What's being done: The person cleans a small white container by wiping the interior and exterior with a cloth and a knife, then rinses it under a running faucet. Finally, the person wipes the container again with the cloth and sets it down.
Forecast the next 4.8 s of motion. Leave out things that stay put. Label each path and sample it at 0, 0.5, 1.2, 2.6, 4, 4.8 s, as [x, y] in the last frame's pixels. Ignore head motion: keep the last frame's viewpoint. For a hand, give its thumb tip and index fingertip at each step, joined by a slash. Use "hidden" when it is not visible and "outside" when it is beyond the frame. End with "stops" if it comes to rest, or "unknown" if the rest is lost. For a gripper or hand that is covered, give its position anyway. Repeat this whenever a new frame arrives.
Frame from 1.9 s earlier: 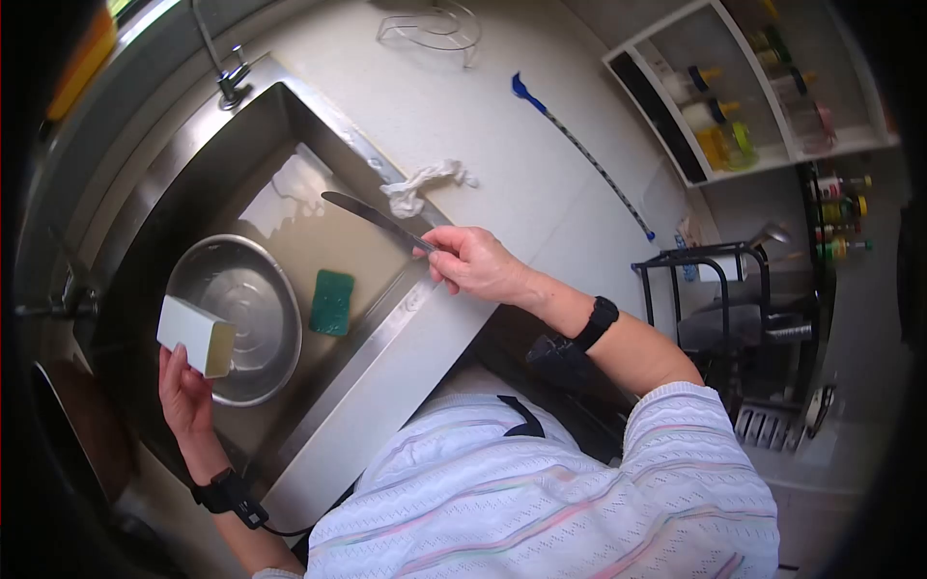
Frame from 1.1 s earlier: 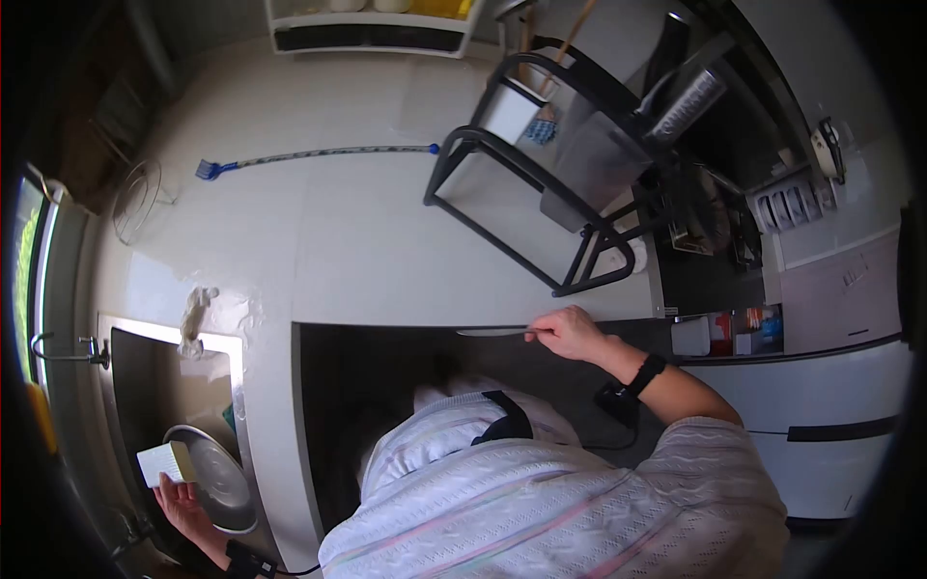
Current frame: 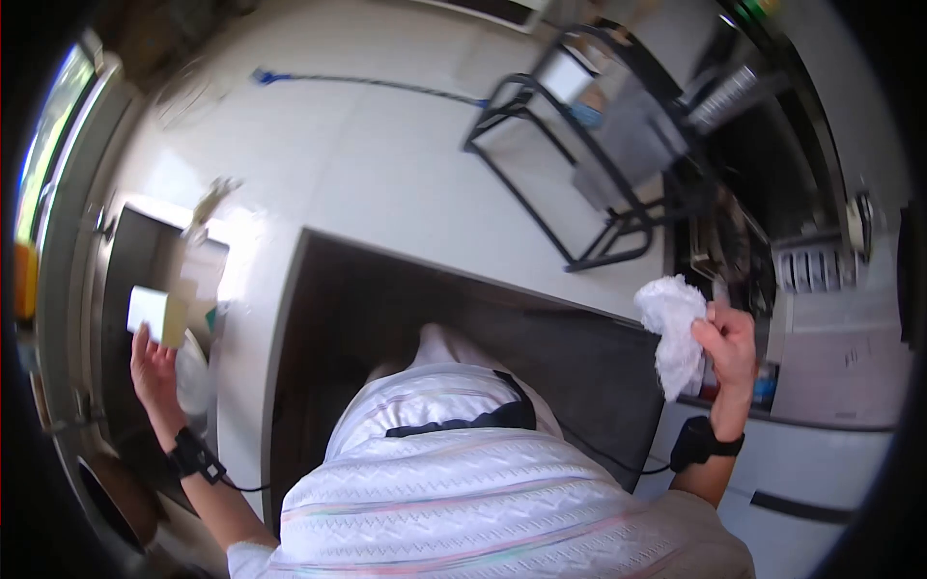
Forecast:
white rectangular plastic container: [156, 316] [153, 330] [192, 269] [177, 287] [192, 304] [165, 324]
metal table knife: [720, 294] [262, 90] [249, 212] hidden hidden [183, 280]
fluffy white cloth: [674, 330] [292, 155] [207, 236] [208, 253] [191, 303] [167, 314]
left hand: [140, 330]/[148, 318] [137, 340]/[143, 328] [183, 273]/[193, 266] [161, 284]/[161, 267] [165, 291]/[176, 288] [149, 306]/[166, 294]
right hand: [695, 326]/[703, 338] [269, 122]/[268, 115] [264, 208]/[270, 223] [216, 275]/[222, 273] [204, 282]/[207, 282] [199, 273]/[215, 282]

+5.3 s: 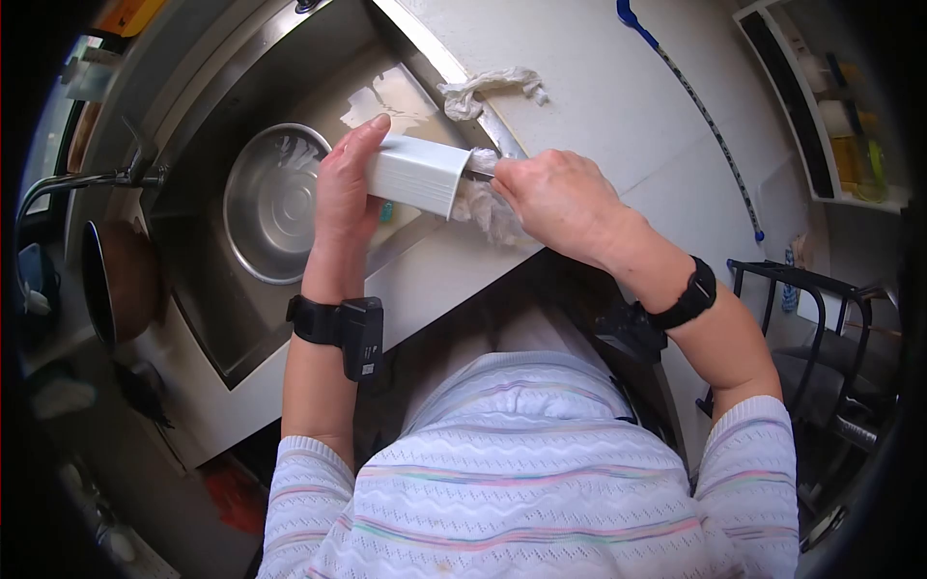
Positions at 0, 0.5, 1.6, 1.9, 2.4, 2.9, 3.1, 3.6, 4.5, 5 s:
white rectangular plastic container: [417, 174] [436, 177] [421, 169] [431, 182] [430, 169] [430, 172] [421, 188] [424, 187] [404, 163] [416, 168]
metal table knife: [481, 175] hidden [474, 172] [480, 177] [476, 183] [472, 190] [470, 193] [476, 183] [585, 172] [655, 169]
fluffy white cloth: [490, 207] [475, 217] [470, 199] [478, 216] [480, 199] [479, 202] [465, 223] [478, 217] [505, 164] [597, 121]
left hand: [372, 118]/[389, 125] [392, 119]/[413, 133] [368, 117]/[389, 117] [398, 127]/[403, 126] [396, 124]/[397, 122] [394, 126]/[397, 128] [389, 131]/[393, 132] [387, 131]/[392, 132] [363, 114]/[398, 114] [371, 114]/[430, 116]
right hand: [514, 191]/[518, 191] [475, 187]/[470, 191] [484, 182]/[497, 194] [492, 193]/[508, 193] [485, 178]/[505, 182] [488, 176]/[508, 182] [480, 205]/[500, 211] [482, 189]/[503, 198] [574, 225]/[590, 263] [679, 201]/[677, 245]

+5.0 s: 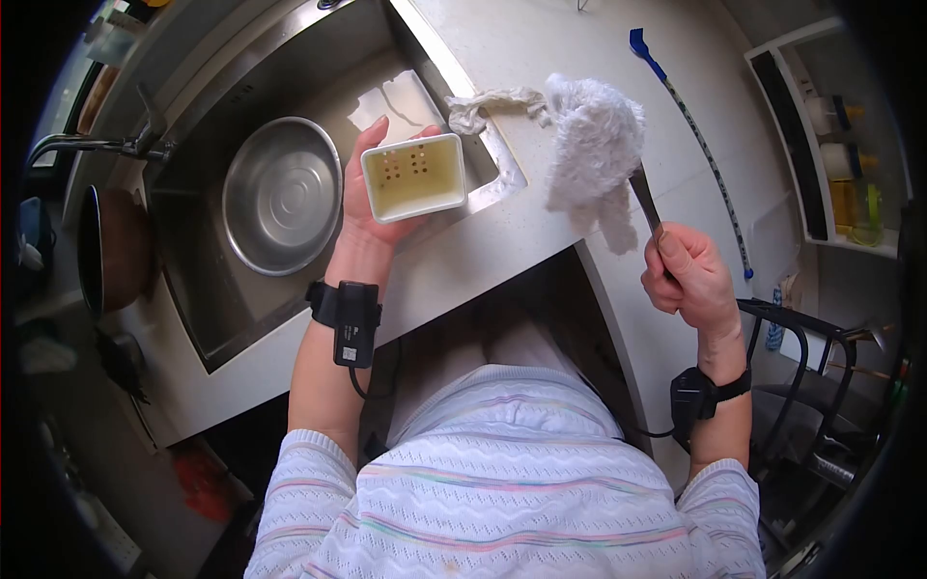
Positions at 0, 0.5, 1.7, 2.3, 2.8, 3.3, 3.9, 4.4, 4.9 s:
white rectangular plastic container: [414, 177] [424, 180] [463, 163] [475, 146] [467, 165] [463, 168] [447, 165] [451, 170] [450, 148]
metal table knife: [646, 200] [688, 175] [667, 214] [558, 153] [531, 149] [519, 157] [508, 175] [499, 173] [503, 137]
fluffy white cloth: [594, 148] [613, 107] [609, 156] [545, 159] [535, 204] [522, 212] [513, 210] [508, 219] [514, 186]
left hand: [378, 119]/[434, 127] [379, 119]/[435, 126] [403, 128]/[454, 126] [448, 110]/[471, 136] [449, 93]/[467, 145] [458, 95]/[457, 147] [432, 98]/[435, 145] [445, 97]/[443, 145] [426, 85]/[446, 128]
right hand: [667, 232]/[661, 275] [700, 216]/[687, 259] [683, 240]/[681, 272] [607, 185]/[604, 185] [579, 170]/[571, 164] [556, 183]/[550, 174] [573, 193]/[568, 191] [540, 187]/[545, 185] [526, 157]/[536, 161]

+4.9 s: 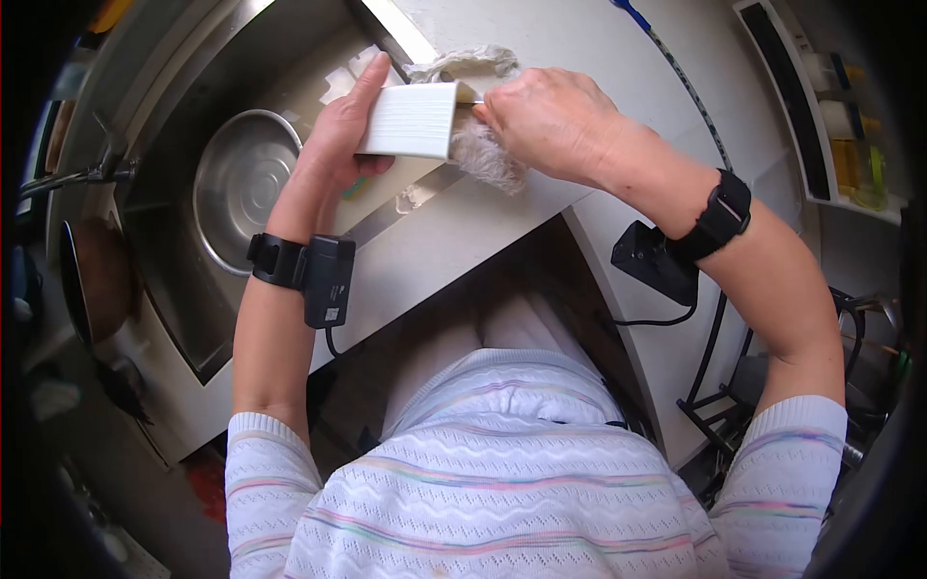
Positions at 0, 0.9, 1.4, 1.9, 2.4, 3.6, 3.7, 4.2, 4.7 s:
white rectangular plastic container: [411, 120] [417, 152] [428, 144] [422, 150] [422, 197] [562, 239] [547, 240] [468, 249] [386, 241]
metal table knife: [468, 101] [516, 165] [703, 37] hidden outside [383, 101] [375, 98] [383, 88] [164, 156]
fluffy white cloth: [485, 155] [478, 195] [488, 168] [561, 126] [579, 118] [556, 121] [553, 121] [593, 171] [594, 174]
left hand: [375, 55]/[405, 99] [384, 69]/[411, 114] [383, 67]/[458, 88] [353, 74]/[439, 98] [352, 108]/[443, 151] [516, 174]/[588, 208] [512, 174]/[587, 210] [439, 154]/[506, 204] [319, 172]/[376, 125]
right hand: [496, 121]/[509, 124] [538, 195]/[573, 209] [660, 150]/[657, 201] [658, 114]/[652, 113] [683, 108]/[671, 109] [625, 132]/[611, 130] [627, 135]/[613, 132] [673, 137]/[640, 129] [703, 136]/[654, 131]

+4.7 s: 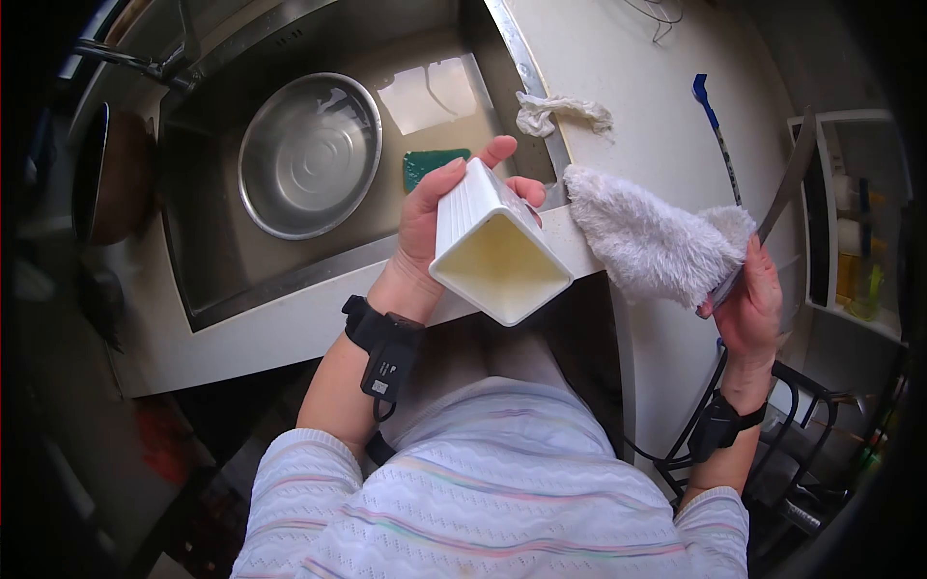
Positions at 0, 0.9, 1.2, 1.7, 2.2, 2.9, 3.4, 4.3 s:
white rectangular plastic container: [495, 249] [495, 190] [504, 193] [508, 179] [538, 180] [528, 165] [496, 122] [488, 116]
metal table knife: [782, 195] [708, 190] [736, 193] stops
fluffy white cloth: [659, 243] [618, 210] [619, 210] [631, 210] [580, 210] [568, 195] [548, 155] [526, 146]
long back scratcher with blue ends: [733, 185] [733, 185] [733, 185] [733, 185] [733, 185] [733, 185] [741, 185] [774, 200]
left hand: [453, 161]/[518, 141] [424, 138]/[467, 118] [428, 134]/[479, 113] [439, 124]/[490, 108] [503, 116]/[519, 125] [506, 119]/[535, 125] [474, 85]/[512, 91] [468, 77]/[525, 80]
right hand: [756, 237]/[723, 223] [707, 211]/[703, 206] [685, 224]/[690, 222] [715, 208]/[704, 197] [576, 280]/[555, 224] [711, 219]/[692, 181] [746, 229]/[749, 217] [736, 212]/[740, 185]

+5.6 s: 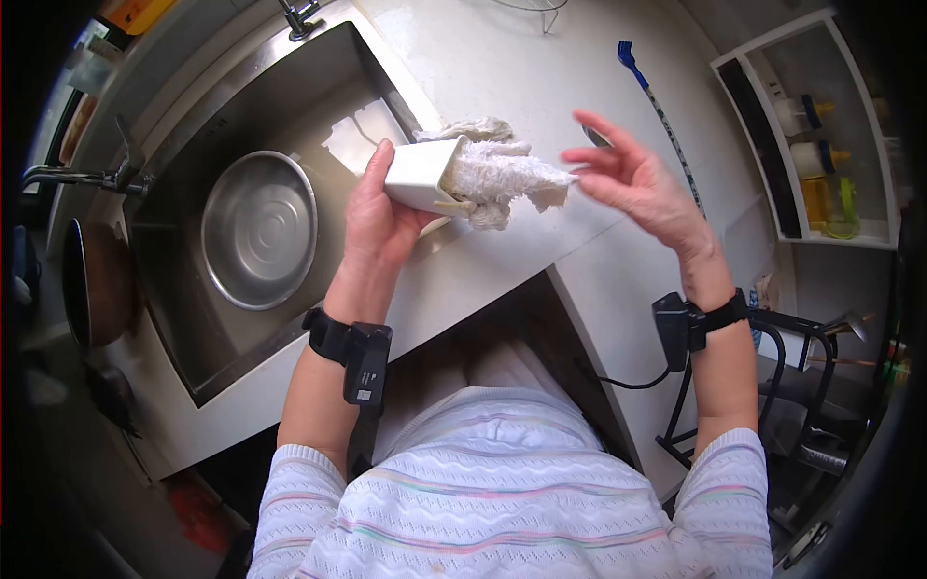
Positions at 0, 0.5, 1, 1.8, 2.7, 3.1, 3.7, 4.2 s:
white rectangular plastic container: [426, 177] [412, 169] [401, 177] [445, 187] [461, 185] [417, 199] [418, 180] [402, 166]
metal table knife: [600, 140] [634, 162] [637, 161] [512, 187] [525, 200] hidden hidden hidden
fluffy white cloth: [500, 178] [460, 135] [449, 140] [496, 173] [513, 198] hidden hidden hidden
left hand: [383, 142]/[418, 138] [403, 157]/[454, 149] [368, 163]/[412, 146] [383, 152]/[413, 155] [394, 155]/[413, 134] [399, 170]/[398, 116] [416, 157]/[408, 124] [363, 134]/[376, 91]
right hand: [586, 175]/[574, 131] [643, 196]/[647, 185] [652, 194]/[650, 188] [544, 198]/[553, 204] [529, 207]/[558, 232] [475, 239]/[514, 281] [487, 203]/[519, 236] [460, 211]/[487, 262]

